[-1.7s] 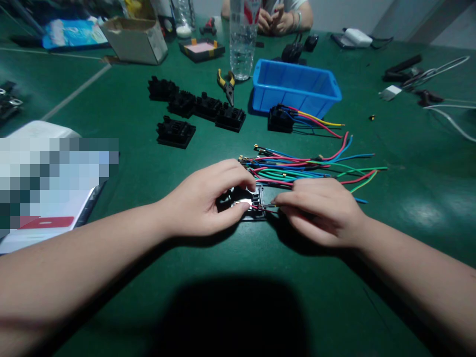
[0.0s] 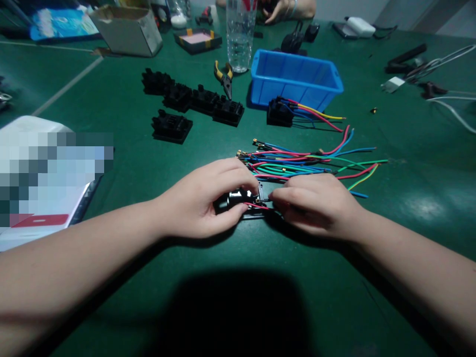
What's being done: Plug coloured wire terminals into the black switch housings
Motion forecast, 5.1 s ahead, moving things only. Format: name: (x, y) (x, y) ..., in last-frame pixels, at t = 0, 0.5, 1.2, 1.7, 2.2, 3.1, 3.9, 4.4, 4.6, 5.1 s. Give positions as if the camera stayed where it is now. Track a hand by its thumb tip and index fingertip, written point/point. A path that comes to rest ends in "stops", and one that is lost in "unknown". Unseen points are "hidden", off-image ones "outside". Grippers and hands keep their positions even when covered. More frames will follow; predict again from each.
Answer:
left hand: (244, 205)/(258, 199) (246, 206)/(256, 199) (239, 206)/(259, 205) (239, 205)/(260, 208) (239, 206)/(260, 208) (239, 205)/(258, 209) (240, 205)/(257, 208) (242, 206)/(261, 205) (241, 209)/(264, 210) (244, 206)/(265, 212)
right hand: (281, 208)/(269, 205) (283, 207)/(268, 204) (283, 213)/(269, 209) (284, 213)/(269, 209) (283, 212)/(270, 208) (283, 211)/(270, 209) (283, 210)/(268, 207) (282, 213)/(270, 208) (283, 210)/(271, 204) (294, 198)/(282, 195)

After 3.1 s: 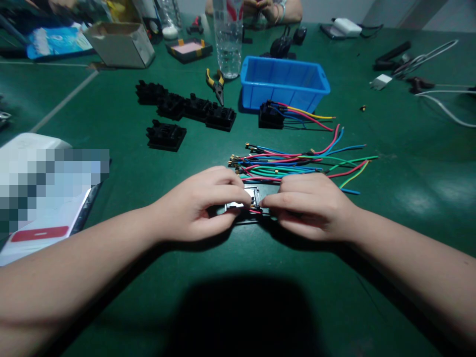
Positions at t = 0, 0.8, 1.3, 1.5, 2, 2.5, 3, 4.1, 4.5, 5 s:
left hand: (232, 209)/(250, 211) (233, 208)/(250, 210) (234, 209)/(252, 208) (234, 212)/(256, 212) (237, 210)/(257, 214) (233, 209)/(256, 207) (240, 211)/(255, 201) (239, 203)/(254, 198) (242, 205)/(255, 197) (239, 203)/(254, 183)
right hand: (275, 212)/(262, 210) (274, 212)/(261, 209) (274, 214)/(263, 210) (274, 211)/(263, 206) (284, 199)/(273, 197) (280, 205)/(272, 204) (273, 217)/(250, 209) (274, 216)/(252, 211) (274, 214)/(250, 212) (270, 213)/(256, 207)

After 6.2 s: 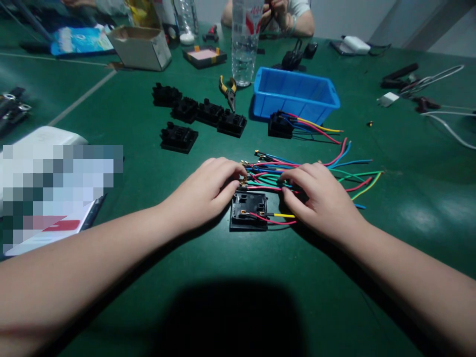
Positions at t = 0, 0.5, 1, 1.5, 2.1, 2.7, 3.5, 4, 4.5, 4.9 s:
left hand: (240, 183)/(244, 179) (242, 185)/(245, 181) (241, 186)/(245, 182) (241, 185)/(242, 184) (240, 186)/(242, 183) (241, 183)/(243, 182) (241, 183)/(243, 183) (241, 189)/(243, 183) (241, 188)/(242, 186) (239, 188)/(241, 189)
right hand: (284, 190)/(280, 184) (280, 191)/(279, 192) (287, 187)/(282, 188) (286, 188)/(282, 189) (288, 188)/(282, 190) (287, 188)/(281, 187) (285, 193)/(279, 194) (292, 185)/(283, 178) (300, 183)/(289, 186) (288, 186)/(280, 178)

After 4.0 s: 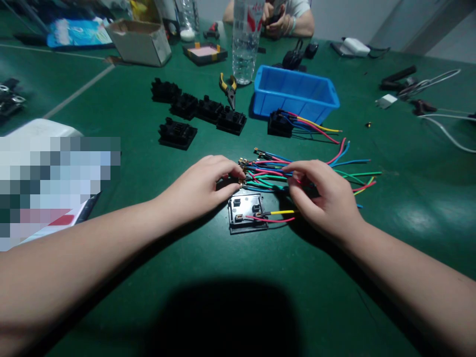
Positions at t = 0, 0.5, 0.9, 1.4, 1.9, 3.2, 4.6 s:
left hand: (240, 186)/(241, 181) (239, 186)/(241, 184) (237, 185)/(240, 186) (238, 185)/(241, 186) (239, 188)/(242, 174) (239, 187)/(243, 180) (241, 185)/(247, 172)
right hand: (291, 183)/(282, 175) (299, 181)/(288, 184) (286, 184)/(279, 176) (285, 184)/(277, 167) (286, 184)/(278, 173) (281, 192)/(273, 186) (282, 191)/(270, 184)

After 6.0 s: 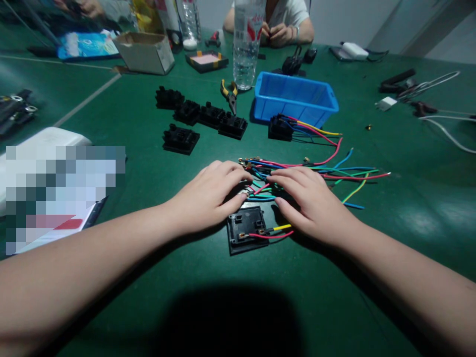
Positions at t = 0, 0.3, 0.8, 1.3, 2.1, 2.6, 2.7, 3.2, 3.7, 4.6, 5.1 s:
blue wire: hidden hidden hidden hidden hidden hidden hidden (262, 188) (243, 169) (267, 156) (281, 169)
left hand: (247, 195)/(254, 181) (246, 196)/(260, 182) (246, 194)/(251, 190) (242, 181)/(245, 174) (235, 182)/(237, 179) (233, 181)/(235, 174) (233, 181)/(235, 174) (235, 180)/(239, 179) (207, 142)/(206, 144) (225, 158)/(221, 156) (238, 179)/(241, 175)
right hand: (277, 200)/(267, 184) (277, 203)/(267, 189) (282, 200)/(268, 187) (279, 200)/(271, 190) (279, 195)/(269, 187) (280, 195)/(268, 196) (281, 195)/(268, 197) (281, 197)/(269, 198) (280, 200)/(271, 198) (305, 178)/(298, 164) (299, 182)/(299, 156)

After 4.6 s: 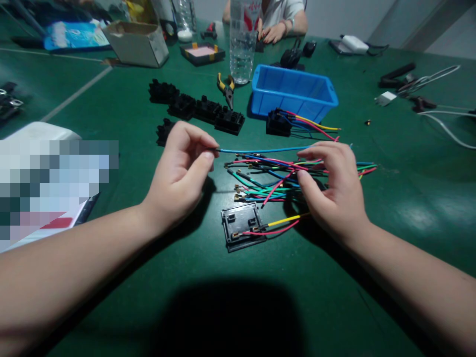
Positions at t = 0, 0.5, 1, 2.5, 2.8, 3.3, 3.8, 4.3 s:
black switch housing with red lead: (242, 226) (242, 226) (242, 226) (245, 214) (246, 214) (246, 214) (245, 214) (243, 237)
yellow wire: (283, 220) (283, 220) (283, 220) (278, 215) (279, 213) (279, 211) (278, 215) (290, 253)
blue wire: (264, 151) (278, 164) (271, 189) (278, 185) (281, 182) stops
left hand: (219, 153)/(216, 151) (234, 175)/(236, 170) (243, 193)/(250, 194) (255, 221)/(250, 192) (260, 241)/(248, 199) (260, 243)/(249, 200) (249, 228)/(250, 201) (237, 240)/(254, 229)
right hand: (303, 173)/(296, 159) (297, 178)/(297, 151) (282, 198)/(270, 192) (285, 191)/(282, 194) (288, 187)/(288, 193) (288, 187)/(290, 193) (288, 189)/(287, 192) (289, 191)/(282, 188)

